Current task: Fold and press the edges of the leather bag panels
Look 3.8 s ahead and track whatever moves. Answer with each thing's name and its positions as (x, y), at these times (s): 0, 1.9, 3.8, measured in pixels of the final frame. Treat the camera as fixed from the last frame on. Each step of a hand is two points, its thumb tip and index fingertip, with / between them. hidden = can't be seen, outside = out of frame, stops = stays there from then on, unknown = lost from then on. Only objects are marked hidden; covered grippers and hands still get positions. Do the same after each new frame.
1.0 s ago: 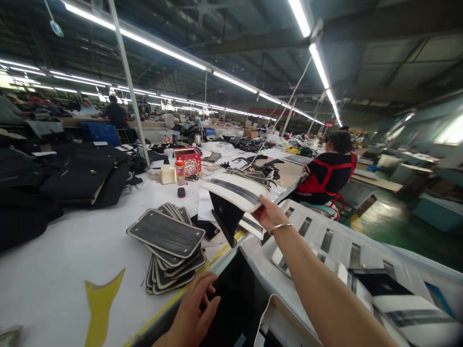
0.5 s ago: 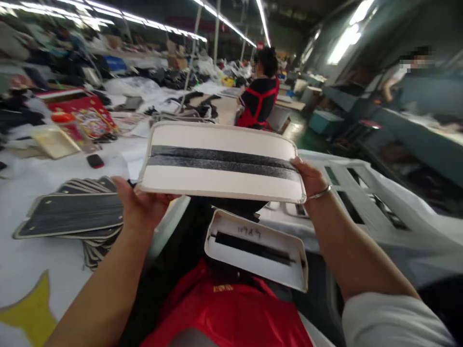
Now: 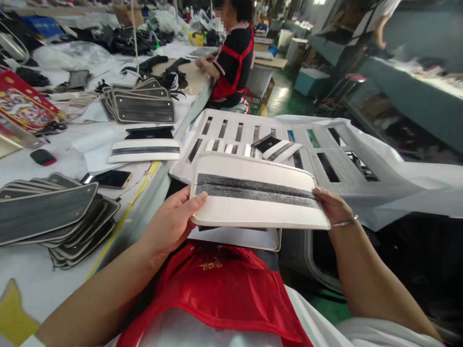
white panel with dark stripe and black lining: (257, 193) (233, 223) (231, 220)
leather bag shell with cream interior: (236, 238) (234, 209) hidden
left hand: (205, 192)/(211, 182) (183, 214)/(182, 200) unknown
right hand: (311, 192)/(306, 192) (273, 217)/(277, 206) (202, 230)/(196, 214)

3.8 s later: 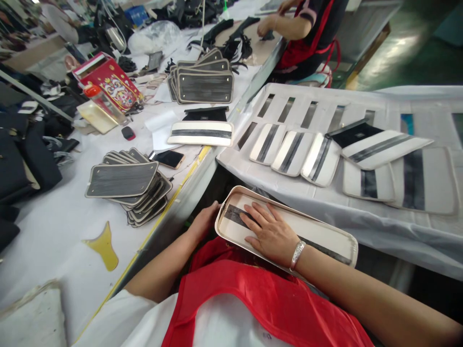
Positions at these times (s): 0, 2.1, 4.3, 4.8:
white panel with dark stripe and black lining: (284, 238) (275, 238) (289, 243) (293, 245)
leather bag shell with cream interior: hidden (275, 241) (295, 234) (298, 232)

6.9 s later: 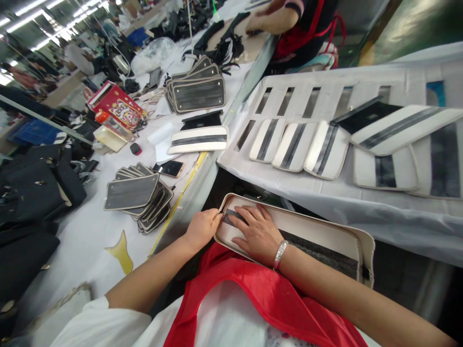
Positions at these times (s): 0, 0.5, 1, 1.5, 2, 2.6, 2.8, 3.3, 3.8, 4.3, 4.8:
white panel with dark stripe and black lining: (288, 241) (285, 241) (277, 248) (280, 244) (281, 246) (286, 241) stops
leather bag shell with cream interior: (295, 227) (292, 226) (296, 232) (290, 237) (291, 237) (293, 227) stops
right hand: (234, 239)/(228, 214) (237, 237)/(234, 216) (231, 205)/(229, 197) (236, 195)/(236, 198) (233, 198)/(230, 195) (226, 240)/(224, 213) (225, 240)/(224, 213) (226, 239)/(224, 212) (226, 240)/(225, 204) (225, 239)/(224, 210) (225, 239)/(224, 210)

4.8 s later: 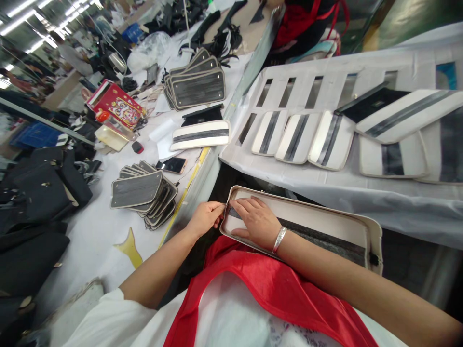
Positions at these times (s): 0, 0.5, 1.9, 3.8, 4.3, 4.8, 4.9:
white panel with dark stripe and black lining: (293, 230) (292, 229) (284, 229) (284, 229) (284, 226) (280, 225) (279, 225)
leather bag shell with cream interior: (300, 216) (300, 215) (300, 217) hidden hidden (279, 213) (279, 214)
left hand: (226, 205)/(226, 214) (231, 207)/(228, 212) (231, 205)/(226, 211) (349, 273)/(362, 249) (351, 267)/(358, 240) (348, 268)/(359, 241) (348, 269)/(363, 234)
right hand: (232, 232)/(230, 204) (232, 232)/(230, 203) (236, 200)/(228, 195) unknown

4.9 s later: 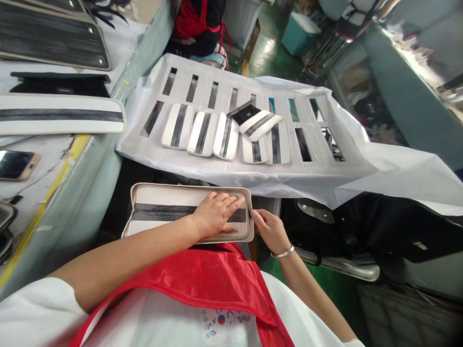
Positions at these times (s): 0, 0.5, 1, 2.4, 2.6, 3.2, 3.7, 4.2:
right hand: (252, 210)/(247, 216) (250, 214)/(252, 224) (247, 213)/(251, 223) (241, 216)/(248, 221) (238, 216)/(247, 220) (243, 214)/(251, 221) (248, 215)/(255, 227) (247, 213)/(253, 225)

